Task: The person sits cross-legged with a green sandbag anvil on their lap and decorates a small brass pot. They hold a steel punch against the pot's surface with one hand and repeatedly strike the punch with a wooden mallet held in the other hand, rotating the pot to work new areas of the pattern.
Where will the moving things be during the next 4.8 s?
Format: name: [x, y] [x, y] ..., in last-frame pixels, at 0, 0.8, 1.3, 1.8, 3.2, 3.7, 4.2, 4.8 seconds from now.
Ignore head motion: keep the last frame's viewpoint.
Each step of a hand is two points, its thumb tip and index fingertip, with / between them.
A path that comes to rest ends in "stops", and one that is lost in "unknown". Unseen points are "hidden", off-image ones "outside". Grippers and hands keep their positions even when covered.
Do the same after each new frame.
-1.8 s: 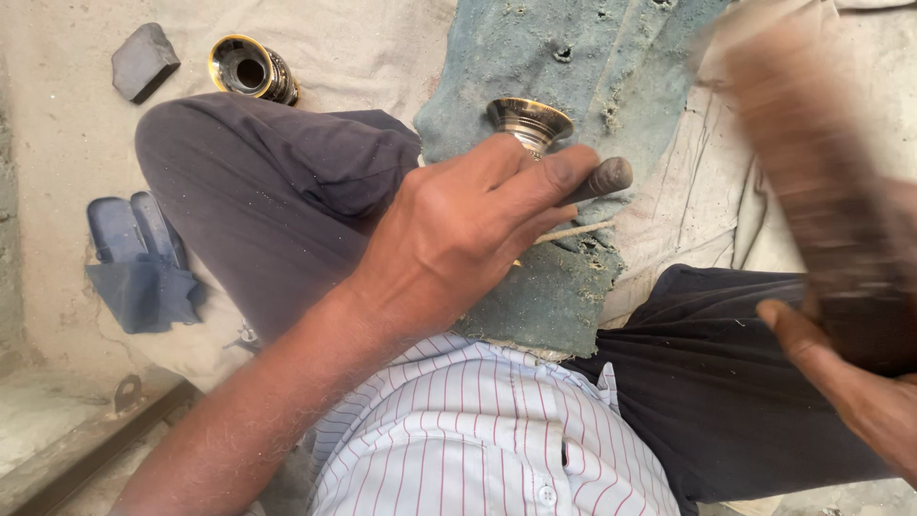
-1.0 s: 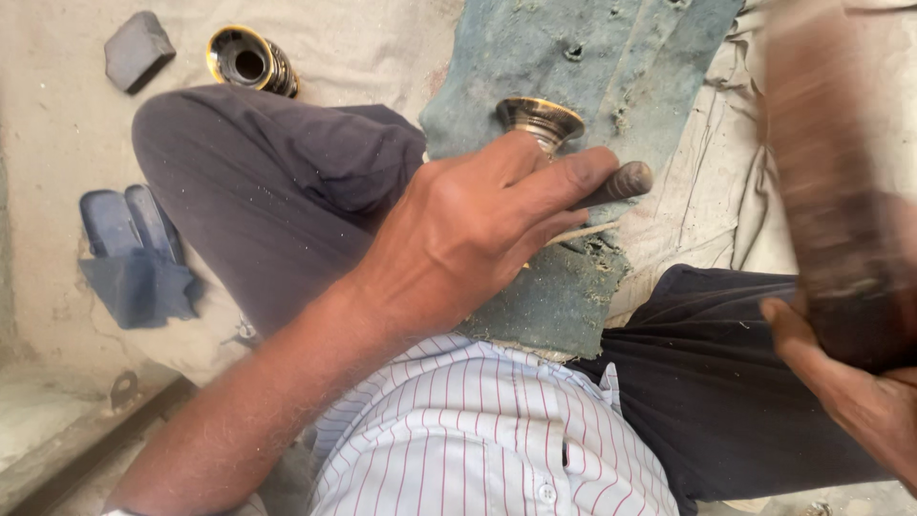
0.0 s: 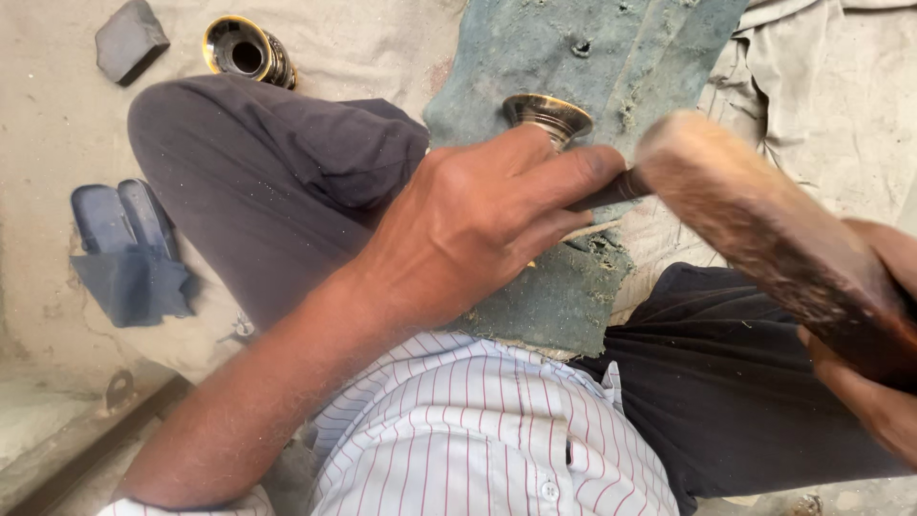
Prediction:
wooden mallet stick: [791, 241] [813, 228] [884, 206] [821, 221] [858, 191] [827, 244] outside [705, 162]
dark steel punch: [609, 191] [615, 185] [614, 182] [615, 181] [606, 171] [600, 182] [593, 190] [505, 19]
engraved black and brass pot: [540, 158] [537, 149] [533, 157] [531, 157] [529, 159] [527, 171] [515, 168] [504, 186]
left hand: [589, 227]/[610, 168] [586, 224]/[613, 156] [585, 222]/[617, 149] [586, 224]/[615, 152] [576, 217]/[597, 147] [575, 220]/[599, 153] [566, 221]/[602, 155] [549, 68]/outside
right hand: [789, 325]/[793, 308] [817, 366]/[815, 315] [837, 351]/[808, 308] [838, 345]/[809, 305] [821, 350]/[836, 326] [838, 348]/[850, 313] [812, 343]/[843, 264] [640, 262]/[657, 187]

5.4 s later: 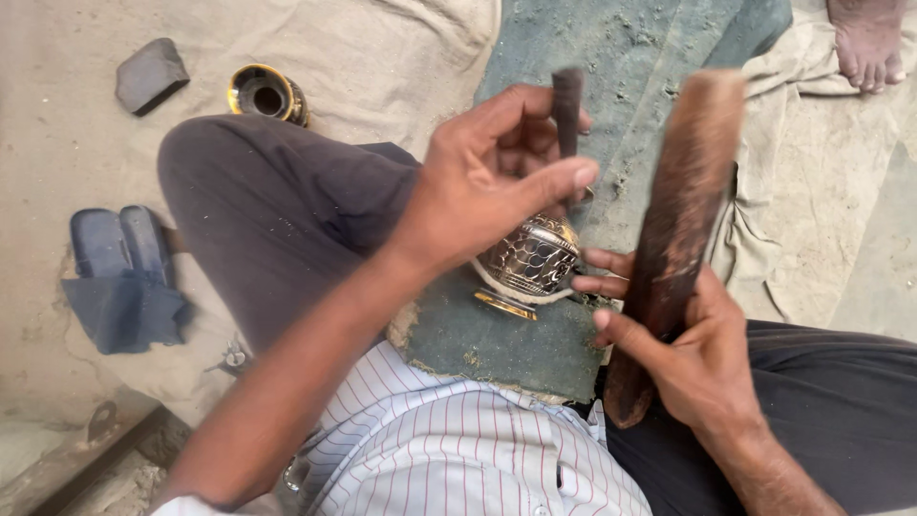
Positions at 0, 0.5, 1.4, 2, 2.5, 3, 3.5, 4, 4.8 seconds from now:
wooden mallet stick: [676, 244] [859, 267] [795, 243] [791, 219] [857, 202] [859, 202] [833, 248] [821, 228] [754, 183]
dark steel punch: [567, 132] [619, 182] [645, 211] [642, 205] [638, 201] [637, 203] [631, 201] [626, 197] [616, 193]
engraved black and brass pot: [530, 255] [538, 259] [552, 275] [547, 273] [547, 272] [544, 272] [541, 271] [540, 262] [534, 259]
left hand: [589, 173]/[589, 124] [605, 230]/[632, 160] [619, 243]/[655, 188] [616, 237]/[654, 182] [614, 233]/[649, 176] [611, 238]/[643, 181] [610, 236]/[639, 176] [610, 239]/[637, 167] [600, 234]/[630, 176]
right hand: [608, 315]/[630, 253] [744, 355]/[767, 344] [763, 320]/[808, 343] [772, 333]/[793, 327] [781, 330]/[792, 332] [770, 323]/[794, 257] [787, 322]/[811, 263] [773, 290]/[808, 222] [758, 288]/[781, 237]

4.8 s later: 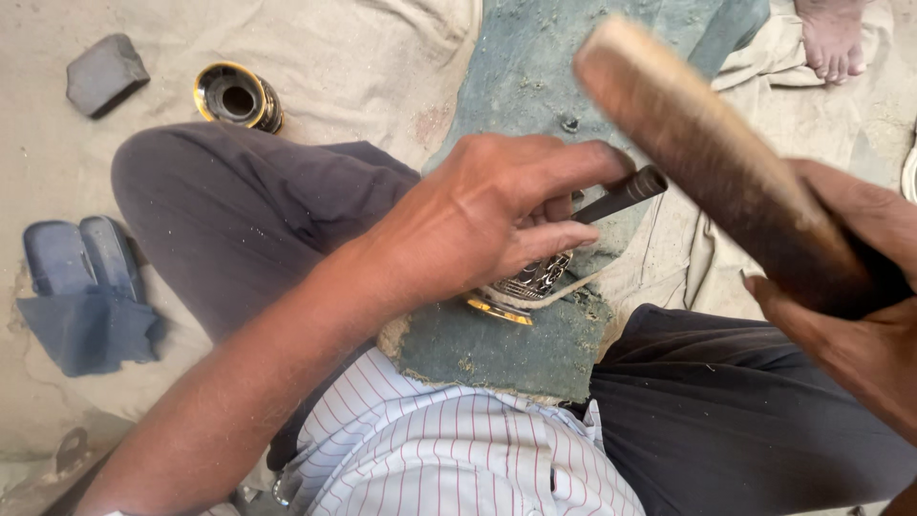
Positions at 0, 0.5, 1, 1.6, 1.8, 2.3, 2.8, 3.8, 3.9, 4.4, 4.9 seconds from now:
wooden mallet stick: [742, 179] [805, 208] [855, 289] [839, 290] [768, 140] [863, 278] [808, 191] [782, 294] [786, 294] [790, 364] [743, 370]
dark steel punch: [616, 198] [609, 191] [609, 192] [605, 189] [601, 190] [597, 187] [499, 229] [623, 266] [627, 264] [650, 289] [648, 286]
engraved black and brass pot: [533, 267] [529, 265] [529, 267] [528, 267] [529, 267] [528, 270] [546, 260] [572, 265] [574, 264] [585, 255] [581, 252]
left hand: [600, 239]/[631, 180] [591, 238]/[623, 160] [580, 239]/[616, 164] [583, 235]/[614, 159] [583, 236]/[611, 159] [577, 230]/[602, 154] [525, 293]/[513, 221] [603, 300]/[635, 246] [606, 298]/[640, 242] [618, 309]/[672, 263] [617, 307]/[666, 262]
right hand: [748, 283]/[769, 231] [750, 262]/[798, 207] [763, 240]/[810, 211] [766, 186]/[807, 213] [759, 222]/[808, 186] [782, 230]/[830, 196] [730, 240]/[764, 193] [695, 411]/[725, 335] [694, 414]/[729, 365] [691, 425]/[715, 393] [711, 433]/[741, 397]

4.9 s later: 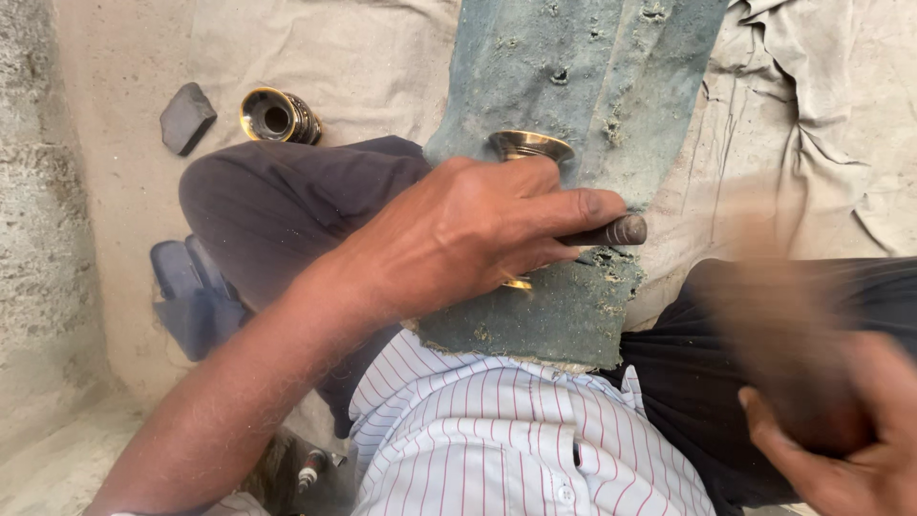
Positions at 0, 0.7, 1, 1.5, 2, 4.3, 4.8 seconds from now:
wooden mallet stick: [781, 322] [877, 410] [879, 440] [742, 302] outside hidden [881, 95]
dark steel punch: [602, 232] [602, 237] [601, 234] [499, 155] [494, 146] [508, 145] [509, 154]
engraved black and brass pot: [527, 205] [522, 208] [519, 207] [494, 225] [480, 225] stops
left hand: [574, 258]/[617, 203] [574, 264]/[624, 212] [573, 261]/[620, 211] [503, 206]/[500, 122] [510, 198]/[498, 118] [511, 201]/[502, 126] [510, 202]/[506, 132]
right hand: [744, 395]/[779, 353] [763, 399]/[805, 381] [761, 387]/[800, 383] [716, 394]/[733, 323] [895, 253]/outside outside outside

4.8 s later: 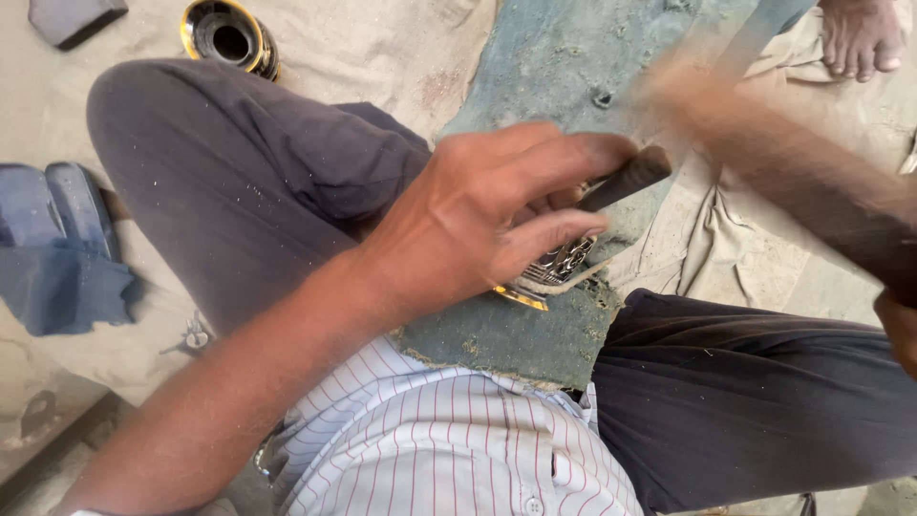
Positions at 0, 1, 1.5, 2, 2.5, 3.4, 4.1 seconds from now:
wooden mallet stick: [810, 183] [897, 143] [842, 197] outside outside [675, 200] [861, 204]
dark steel punch: [620, 182] [615, 178] [607, 183] [606, 185] [603, 190] [518, 206] [558, 124]
engraved black and brass pot: [555, 254] [545, 254] [541, 254] [540, 252] [533, 252] [544, 233] [540, 233]
left hand: [604, 231]/[628, 158] [594, 234]/[617, 150] [591, 236]/[623, 149] [589, 230]/[627, 153] [581, 241]/[624, 156] [512, 246]/[519, 185] [552, 184]/[567, 100]
right hand: [882, 274]/[871, 258] outside/[908, 213] [896, 274]/outside [901, 285]/outside [907, 287]/[909, 297] [596, 314]/[610, 235] [755, 292]/[804, 236]

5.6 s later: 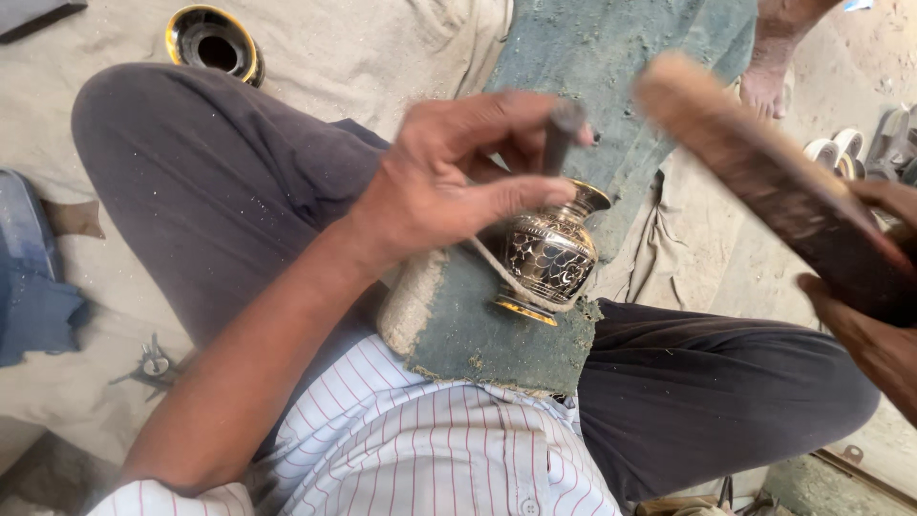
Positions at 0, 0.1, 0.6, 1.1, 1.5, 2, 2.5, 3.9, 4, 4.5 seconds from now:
wooden mallet stick: [788, 193] [814, 173] [799, 366] [768, 291] [735, 303] [775, 269] [758, 264] [777, 387] [707, 295] [766, 372]
dark steel punch: [559, 146] [577, 166] [641, 247] [686, 289] [684, 282] [679, 278] [677, 277] [679, 285] [678, 291] [672, 271]
engraved black and brass pot: [550, 254] [550, 254] [599, 272] [633, 260] [634, 260] [627, 257] [624, 254] [628, 258] [628, 259] [625, 284]
left hand: [574, 203]/[593, 145] [576, 223]/[590, 159] [632, 291]/[653, 226] [656, 311]/[698, 265] [654, 308]/[699, 259] [649, 302]/[694, 254] [647, 303]/[689, 256] [652, 310]/[695, 265] [651, 312]/[694, 269] [648, 303]/[691, 252]
right hand: [793, 284]/[822, 231] [746, 299]/[770, 248] [742, 352]/[760, 312] [728, 375]/[750, 319] [736, 374]/[745, 313] [720, 365]/[731, 322] [720, 359]/[731, 324] [721, 355]/[727, 345] [721, 356]/[727, 347] [725, 354]/[728, 352]

